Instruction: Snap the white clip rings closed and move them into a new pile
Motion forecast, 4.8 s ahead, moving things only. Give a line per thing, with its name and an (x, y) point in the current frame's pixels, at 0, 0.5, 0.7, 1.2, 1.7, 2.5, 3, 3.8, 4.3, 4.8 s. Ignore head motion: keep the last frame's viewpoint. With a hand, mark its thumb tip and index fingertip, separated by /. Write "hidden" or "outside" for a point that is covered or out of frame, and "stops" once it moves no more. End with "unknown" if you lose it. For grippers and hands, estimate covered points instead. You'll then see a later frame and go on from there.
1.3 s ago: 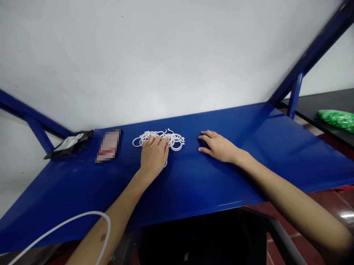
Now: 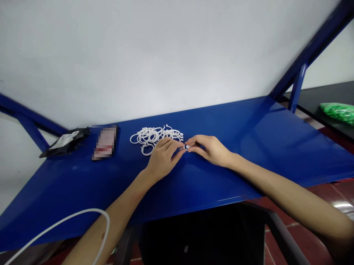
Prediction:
white clip ring: (188, 148) (187, 152) (187, 155) (187, 145) (213, 132) stops
white clip ring: hidden hidden hidden hidden hidden (180, 145) (182, 146) (185, 144) (211, 131) (208, 132)
left hand: (183, 149)/(183, 148) (184, 152)/(184, 155) (184, 154)/(184, 160) (180, 146)/(181, 142) (171, 137)/(169, 138) (175, 139)/(173, 143) (185, 150)/(185, 137) (180, 147)/(177, 133) (171, 139)/(170, 140) (173, 142)/(173, 146)
right hand: (189, 149)/(185, 145) (187, 155)/(189, 155) (188, 156)/(192, 158) (189, 147)/(189, 145) (215, 125)/(219, 125) (188, 147)/(184, 144) (192, 146)/(188, 144) (194, 143)/(191, 143) (215, 126)/(216, 126) (191, 146)/(191, 144)

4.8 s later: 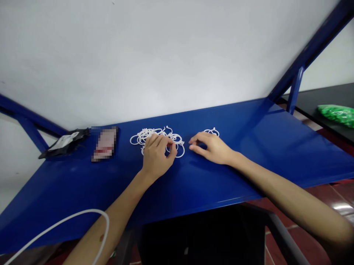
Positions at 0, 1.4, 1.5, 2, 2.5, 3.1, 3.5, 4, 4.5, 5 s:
white clip ring: (179, 150) (185, 156) (186, 157) (209, 133) (206, 134) hidden hidden hidden hidden hidden
white clip ring: hidden hidden hidden hidden (179, 139) (189, 147) (188, 149) (188, 152) (212, 132) hidden
white clip ring: hidden hidden hidden hidden hidden hidden hidden hidden (175, 144) (183, 146)
left hand: (173, 144)/(173, 148) (184, 154)/(183, 158) (184, 154)/(184, 160) (176, 145)/(177, 140) (178, 146)/(180, 146) (183, 150)/(181, 150) (184, 149)/(183, 151) (184, 152)/(184, 154) (176, 147)/(175, 148) (180, 146)/(182, 148)
right hand: (191, 148)/(191, 145) (189, 155)/(189, 158) (189, 156)/(188, 159) (207, 127)/(208, 129) (201, 132)/(201, 131) (191, 145)/(186, 142) (191, 148)/(184, 147) (191, 152)/(185, 151) (212, 126)/(214, 126) (191, 146)/(185, 141)

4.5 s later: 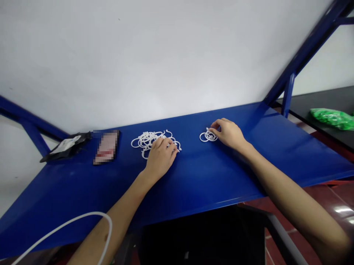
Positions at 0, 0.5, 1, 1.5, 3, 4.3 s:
white clip ring: (175, 146) (182, 148) (187, 155) (189, 154) hidden hidden
white clip ring: hidden hidden hidden hidden (186, 148) (189, 156)
left hand: (176, 149)/(175, 150) (180, 148)/(182, 149) (183, 152)/(186, 155) (184, 152)/(187, 150) (180, 149)/(179, 150) (183, 151)/(181, 147)
right hand: (210, 129)/(213, 128) (190, 148)/(185, 143) (188, 154)/(191, 156) (189, 153)/(190, 152) (191, 147)/(187, 142) (190, 154)/(186, 154)

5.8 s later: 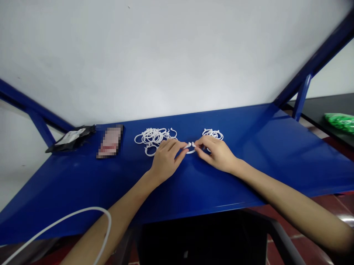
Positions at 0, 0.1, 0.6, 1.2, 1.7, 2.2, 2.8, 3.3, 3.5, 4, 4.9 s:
white clip ring: (190, 149) (189, 149) (190, 153) (191, 159) (207, 136) hidden hidden hidden hidden hidden hidden
white clip ring: hidden hidden hidden hidden hidden hidden (192, 148) (190, 153) (191, 156) (205, 138) hidden
left hand: (186, 149)/(187, 146) (188, 150)/(187, 149) (187, 148)/(188, 153) (187, 155)/(187, 163) (169, 143)/(173, 140) (173, 146)/(173, 148) (188, 152)/(187, 153) (188, 151)/(191, 152) (189, 154)/(192, 158) (171, 149)/(171, 147) (189, 154)/(191, 151)
right hand: (197, 148)/(195, 148) (196, 150)/(194, 148) (196, 153)/(191, 152) (198, 158)/(192, 159) (208, 133)/(205, 131) (210, 132)/(207, 128) (195, 146)/(195, 144) (196, 152)/(194, 154) (197, 155)/(195, 159) (205, 136)/(203, 136) (192, 154)/(187, 150)

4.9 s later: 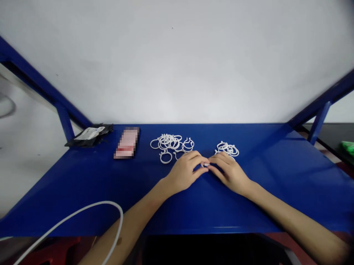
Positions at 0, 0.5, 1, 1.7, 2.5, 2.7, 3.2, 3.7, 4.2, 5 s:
white clip ring: (205, 166) (209, 164) (211, 168) (213, 172) (225, 148) hidden hidden hidden hidden hidden
white clip ring: (180, 155) (180, 155) (180, 155) (180, 155) (185, 156) (186, 157) (207, 163) (209, 166) (209, 173) hidden
white clip ring: hidden hidden hidden hidden hidden hidden (192, 147) (192, 147) (192, 147) (196, 156)
left hand: (207, 167)/(209, 164) (205, 161)/(209, 160) (207, 166)/(211, 164) (209, 168)/(213, 168) (192, 158)/(187, 158) (190, 159)/(188, 161) (208, 171)/(204, 174) (204, 165)/(203, 166) (207, 171)/(202, 178) (197, 161)/(196, 163)
right hand: (210, 168)/(205, 163) (214, 167)/(211, 164) (216, 168)/(212, 168) (217, 168)/(214, 171) (227, 148)/(222, 144) (229, 146)/(225, 139) (211, 164)/(208, 162) (212, 166)/(209, 164) (211, 174)/(210, 177) (230, 143)/(229, 140)

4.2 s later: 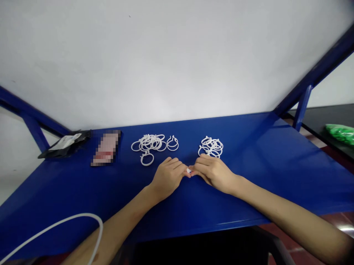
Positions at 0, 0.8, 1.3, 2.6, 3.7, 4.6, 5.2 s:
white clip ring: (173, 146) (177, 155) (189, 158) (192, 174) (194, 173) (196, 138) (196, 138)
white clip ring: (173, 141) (173, 141) (173, 141) (173, 141) (173, 141) (186, 159) (189, 162)
left hand: (189, 169)/(185, 176) (180, 159)/(179, 161) (189, 167)/(188, 166) (186, 164)/(187, 171) (189, 166)/(188, 165) (190, 169)/(192, 170) (184, 159)/(186, 161)
right hand: (192, 172)/(193, 174) (212, 137)/(212, 134) (193, 159)/(192, 159) (190, 168)/(190, 167) (192, 166)/(194, 166) (191, 160)/(189, 159) (194, 161)/(191, 160)

